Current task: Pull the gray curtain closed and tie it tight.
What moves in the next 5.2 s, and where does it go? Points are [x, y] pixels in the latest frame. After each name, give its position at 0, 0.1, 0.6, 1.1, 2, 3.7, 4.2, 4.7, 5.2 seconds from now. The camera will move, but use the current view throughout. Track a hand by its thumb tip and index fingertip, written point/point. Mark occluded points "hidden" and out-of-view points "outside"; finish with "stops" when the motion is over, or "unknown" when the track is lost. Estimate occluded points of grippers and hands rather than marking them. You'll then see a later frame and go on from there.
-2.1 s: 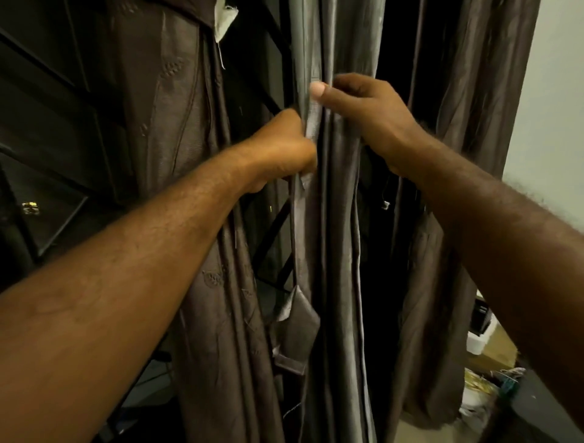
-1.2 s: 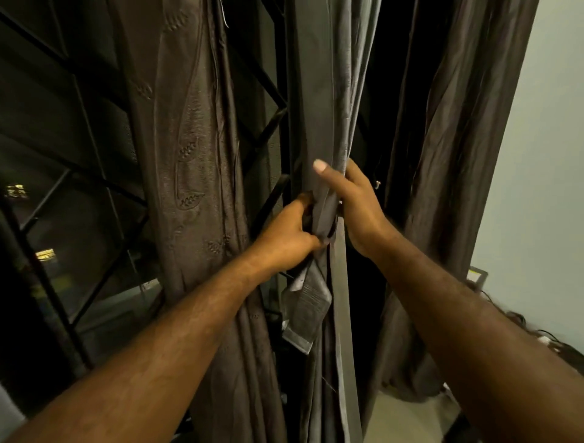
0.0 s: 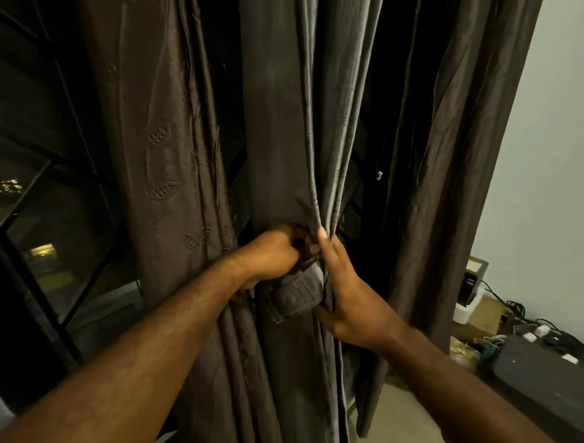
gray textured curtain: [297, 192] [299, 188] [311, 190] [309, 184] [301, 187] [314, 174] [312, 182] [326, 188] [330, 186]
gray fabric tieback: [297, 292] [299, 287] [332, 269] [342, 261] [312, 271] [330, 255] [338, 260] [343, 265] [353, 266]
left hand: [321, 244]/[328, 241] [320, 247]/[327, 248] [313, 288]/[323, 261] [299, 293]/[321, 262] [268, 243]/[265, 239] unknown
right hand: [309, 308]/[319, 230] [310, 285]/[328, 223] [348, 258]/[344, 245] [362, 247]/[357, 245] [333, 244]/[304, 248] [334, 218]/[305, 219] [339, 230]/[322, 222] [360, 229]/[351, 236] [370, 227]/[372, 246]

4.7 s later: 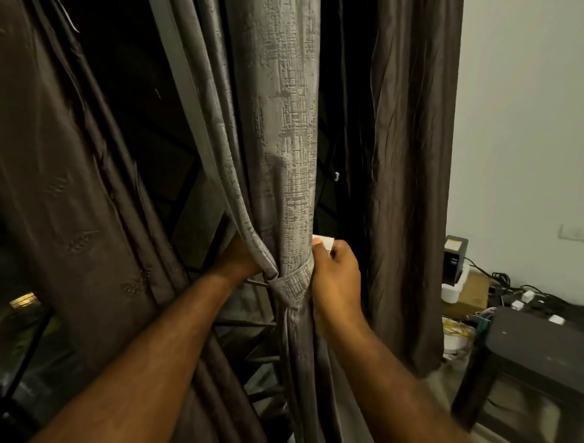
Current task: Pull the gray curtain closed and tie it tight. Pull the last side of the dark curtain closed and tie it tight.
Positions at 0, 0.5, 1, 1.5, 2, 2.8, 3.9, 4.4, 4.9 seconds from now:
gray textured curtain: [278, 201] [279, 200] [256, 204] [264, 205] [277, 201] [286, 190] [288, 191] [286, 159] outside
gray fabric tieback: [292, 285] [294, 289] [277, 294] [282, 296] [290, 289] [304, 282] [309, 268] [305, 258] [305, 258]
left hand: [263, 261]/[255, 243] [287, 246]/[279, 228] unknown
right hand: [316, 239]/[309, 247] [324, 236]/[327, 256] [301, 243]/[306, 262] [306, 237]/[299, 240] [313, 238]/[302, 238] [308, 234]/[310, 231] [316, 227]/[311, 231] [346, 185]/[335, 168] [413, 133]/[407, 126]

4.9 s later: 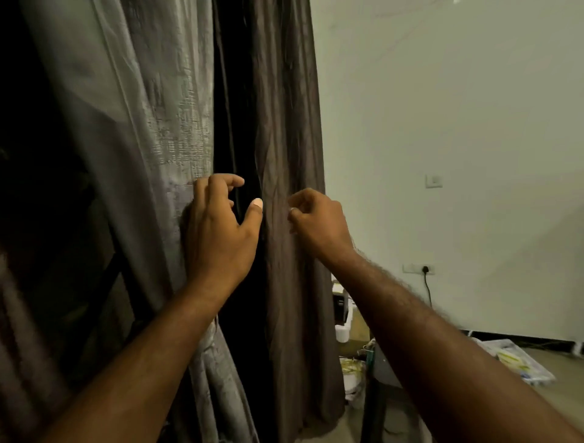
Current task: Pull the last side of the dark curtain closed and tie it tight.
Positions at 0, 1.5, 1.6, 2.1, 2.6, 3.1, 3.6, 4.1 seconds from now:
dark brown curtain: [290, 256] [270, 144] [266, 140] [253, 90] [247, 56] [255, 62] [260, 62] [270, 91]
left hand: [259, 197]/[244, 182] [292, 161]/[296, 127] [292, 154]/[291, 121] [251, 133]/[253, 101] [235, 117]/[237, 92] [261, 117]/[254, 71] [280, 117]/[282, 96] [258, 95]/[255, 92]
right hand: [293, 208]/[289, 202] [308, 149]/[308, 150] [308, 136]/[306, 138] [276, 109]/[270, 103] [283, 109]/[282, 78] [280, 105]/[278, 117] [274, 87]/[269, 98] [291, 106]/[285, 69]

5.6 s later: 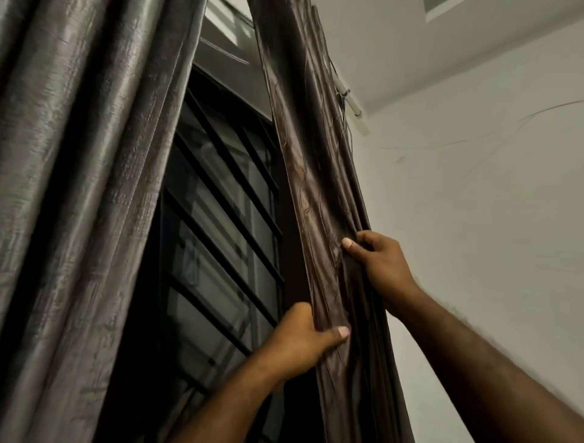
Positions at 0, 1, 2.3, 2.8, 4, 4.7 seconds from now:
dark brown curtain: [330, 233] [311, 344] [291, 311] [309, 321] [308, 289] [311, 293]
dark brown fabric tieback: hidden outside [298, 369] [294, 395] [311, 378] [323, 384]
left hand: [347, 325]/[339, 310] [278, 412]/[268, 399] [284, 369]/[271, 340] [246, 421]/[243, 419] [319, 353]/[346, 363] [325, 358]/[353, 369]
right hand: [343, 239]/[344, 251] [325, 342]/[328, 300] [314, 354]/[300, 369] [335, 351]/[318, 361] [335, 359]/[313, 361] [360, 361]/[335, 372]

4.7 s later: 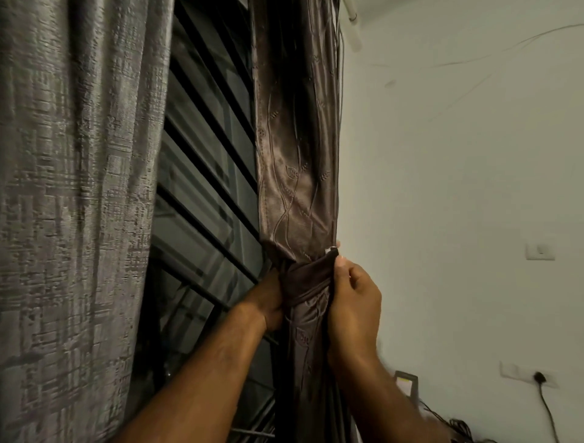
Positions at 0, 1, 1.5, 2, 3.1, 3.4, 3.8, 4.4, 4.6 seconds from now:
dark brown curtain: [299, 201] [300, 213] [296, 210] [291, 209] [303, 215] [314, 217] [317, 219] [317, 233] outside
dark brown fabric tieback: [308, 277] [308, 285] [305, 284] [300, 286] [317, 288] [323, 293] [327, 292] [319, 290] [315, 281]
left hand: [309, 260]/[334, 267] [304, 268]/[319, 275] unknown
right hand: [343, 256]/[320, 266] [352, 272]/[339, 276] [353, 267]/[340, 278] [348, 264]/[344, 283] [345, 269]/[337, 276] [351, 278]/[344, 279] [354, 276]/[342, 275] [320, 269]/[333, 254] [326, 280]/[348, 251]

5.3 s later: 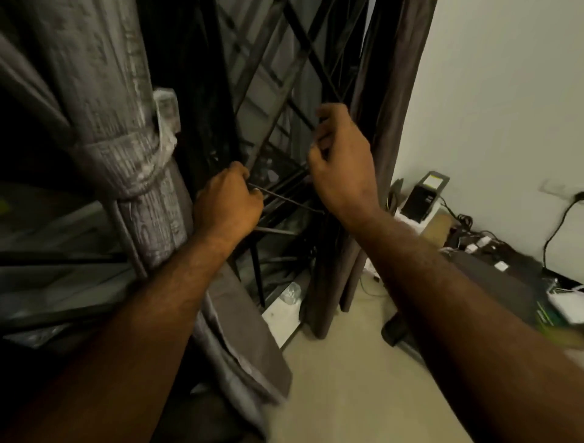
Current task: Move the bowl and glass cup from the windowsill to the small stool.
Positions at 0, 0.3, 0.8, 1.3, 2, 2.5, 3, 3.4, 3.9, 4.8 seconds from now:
small white bowl: hidden [253, 329] [253, 329] [255, 333] [270, 330] [356, 295] [492, 263] [477, 258] [471, 257] [441, 255]
left hand: [257, 188]/[251, 175] [233, 260]/[226, 245] [233, 342]/[219, 330] [240, 336]/[231, 327] [249, 329]/[246, 322] [326, 279]/[326, 273] [441, 265]/[441, 260] [445, 262]/[438, 251] [439, 260]/[434, 252] [343, 268]/[345, 269]
right hand: [315, 145]/[318, 111] [287, 246]/[287, 227] [259, 337]/[271, 313] [246, 342]/[267, 314] [261, 337]/[278, 315] [344, 292]/[355, 287] [472, 267]/[501, 254] [461, 263]/[486, 249] [458, 262]/[481, 252] [365, 269]/[362, 270]

